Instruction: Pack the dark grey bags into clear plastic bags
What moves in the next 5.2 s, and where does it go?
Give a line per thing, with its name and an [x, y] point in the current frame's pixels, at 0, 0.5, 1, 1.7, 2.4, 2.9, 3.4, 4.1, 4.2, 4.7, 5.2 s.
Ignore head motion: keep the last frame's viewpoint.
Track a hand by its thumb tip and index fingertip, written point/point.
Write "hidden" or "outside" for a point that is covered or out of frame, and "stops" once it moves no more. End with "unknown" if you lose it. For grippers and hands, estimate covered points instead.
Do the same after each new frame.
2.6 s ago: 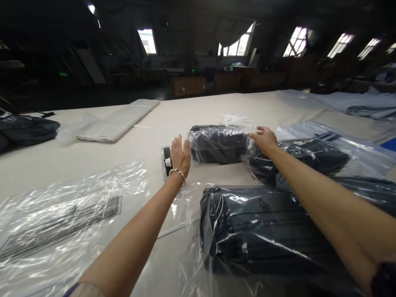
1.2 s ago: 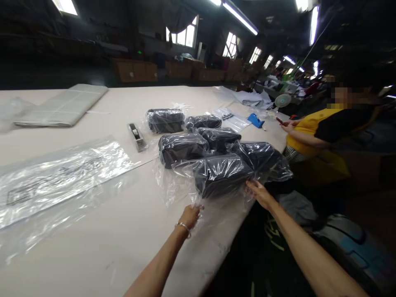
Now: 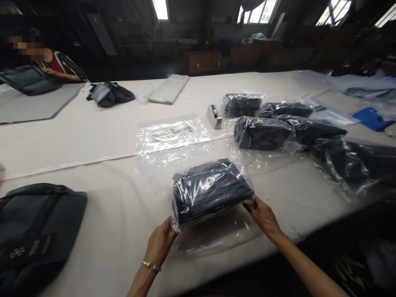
dark grey bag in a loose clear plastic bag: [210, 191] [209, 190] [203, 178] [203, 176] [203, 181] stops
left hand: [179, 228]/[178, 225] [188, 224]/[183, 218] [183, 215]/[181, 215] [167, 256]/[159, 258] [158, 253]/[153, 259] [145, 255]/[141, 244] [134, 258]/[121, 246] [154, 248]/[159, 237] [152, 248]/[157, 237] [147, 241]/[147, 231] [145, 241]/[143, 234]
right hand: [243, 204]/[245, 201] [235, 200]/[237, 178] [231, 196]/[233, 187] [261, 210]/[263, 208] [271, 212]/[279, 217] [275, 226]/[270, 228] [286, 228]/[277, 215] [263, 233]/[249, 233] [261, 229]/[253, 231] [265, 238]/[256, 228] [274, 224]/[266, 212]

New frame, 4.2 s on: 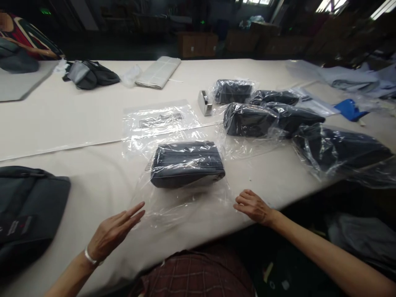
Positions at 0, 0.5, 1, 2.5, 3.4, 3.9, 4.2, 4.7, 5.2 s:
left hand: [137, 224]/[142, 214] [131, 217]/[132, 209] [129, 217]/[128, 212] [130, 199]/[133, 195] [162, 211]/[174, 197] [168, 198]/[175, 201] [168, 192]/[171, 195] [169, 188]/[171, 191] [168, 187]/[169, 188]
right hand: [240, 204]/[232, 207] [243, 211]/[235, 203] [251, 200]/[245, 190] [259, 173]/[253, 176] [219, 234]/[213, 209] [229, 198]/[225, 202] [244, 201]/[241, 203] [247, 217]/[248, 197] [257, 180]/[252, 179]

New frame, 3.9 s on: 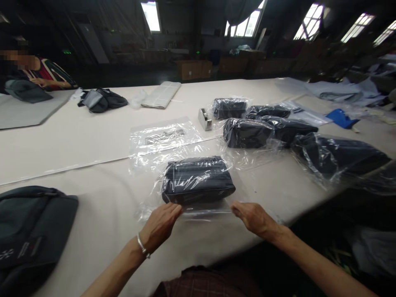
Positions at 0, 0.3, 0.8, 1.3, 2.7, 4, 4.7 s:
left hand: [177, 212]/[183, 215] [177, 205]/[179, 209] [177, 202]/[179, 205] [176, 201]/[177, 202] [152, 188]/[152, 187] [142, 193]/[144, 195] [143, 213]/[147, 212]
right hand: [236, 211]/[233, 214] [252, 212]/[249, 215] [257, 230]/[255, 209] [262, 190]/[257, 189] [260, 202]/[254, 193] [254, 180]/[249, 189] [247, 174]/[246, 182]

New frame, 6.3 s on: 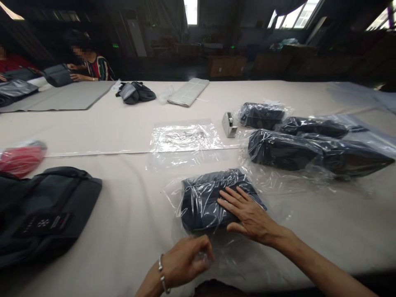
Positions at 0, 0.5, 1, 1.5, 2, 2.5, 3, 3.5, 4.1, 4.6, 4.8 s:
left hand: [210, 275]/[215, 264] [219, 226]/[219, 204] [225, 229]/[225, 200] [216, 221]/[223, 196] [186, 252]/[169, 232] [160, 258]/[153, 249] [194, 235]/[192, 218] [171, 279]/[180, 277] outside [171, 274]/[163, 257] [151, 293]/[139, 270]
right hand: [228, 229]/[218, 201] [239, 200]/[233, 182] [263, 229]/[257, 214] [268, 247]/[260, 242] [213, 221]/[204, 199] [212, 222]/[203, 198] [209, 218]/[203, 197] [209, 218]/[203, 198] stops

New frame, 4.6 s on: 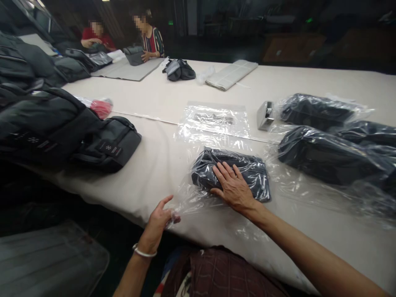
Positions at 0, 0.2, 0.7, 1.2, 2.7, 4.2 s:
left hand: [175, 207]/[172, 198] [160, 211]/[156, 195] [177, 201]/[184, 202] [176, 198]/[183, 195] [172, 200]/[172, 196] [186, 168]/[184, 170]
right hand: [213, 188]/[214, 168] [215, 189]/[215, 168] [259, 185]/[265, 170] [274, 216]/[278, 204] [325, 252]/[327, 240] [289, 176]/[288, 179]

